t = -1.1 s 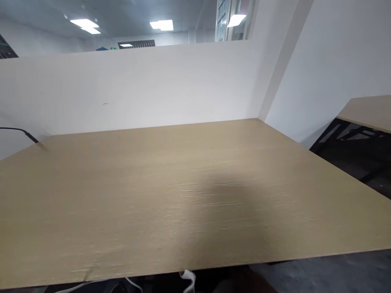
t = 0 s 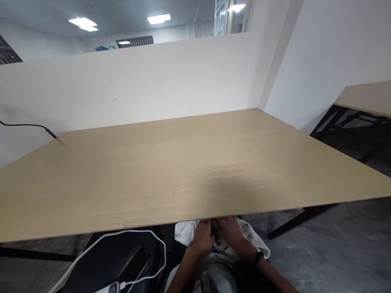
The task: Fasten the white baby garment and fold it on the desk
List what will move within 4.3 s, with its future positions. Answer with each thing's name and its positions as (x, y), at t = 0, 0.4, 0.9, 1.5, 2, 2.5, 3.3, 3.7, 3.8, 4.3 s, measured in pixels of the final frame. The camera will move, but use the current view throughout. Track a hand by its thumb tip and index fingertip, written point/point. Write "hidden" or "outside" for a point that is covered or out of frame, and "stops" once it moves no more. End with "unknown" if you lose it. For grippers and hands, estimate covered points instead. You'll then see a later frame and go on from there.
white patterned baby garment: (215, 236) (207, 246) (219, 271) (214, 267) (220, 263) (219, 264) (217, 262) (222, 259) (225, 264) (224, 262)
left hand: (212, 236)/(214, 216) (196, 247)/(205, 239) (215, 262)/(212, 259) (215, 251)/(207, 255) (199, 248)/(194, 244) (220, 263)/(217, 267) (215, 251)/(211, 255) (213, 260)/(201, 258) (221, 274)/(213, 259) (221, 261)/(218, 261)
right hand: (220, 225)/(211, 218) (207, 236)/(205, 236) (230, 259)/(225, 255) (225, 264)/(224, 268) (243, 252)/(242, 248) (231, 261)/(224, 257) (223, 267)/(215, 266) (241, 241)/(238, 239) (238, 246)/(236, 243) (239, 239)/(233, 231)

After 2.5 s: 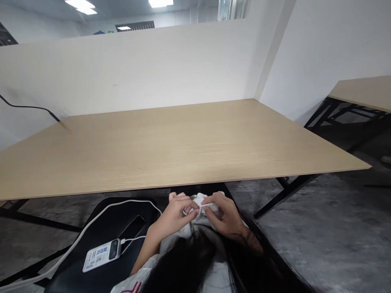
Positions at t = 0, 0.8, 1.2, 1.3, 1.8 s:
left hand: (200, 212)/(198, 216) (195, 200)/(193, 206) (193, 207)/(185, 208) (200, 217)/(194, 210) (200, 210)/(198, 211)
right hand: (207, 208)/(202, 205) (202, 215)/(196, 214) (217, 195)/(215, 195) (214, 198)/(213, 197) (216, 194)/(212, 189)

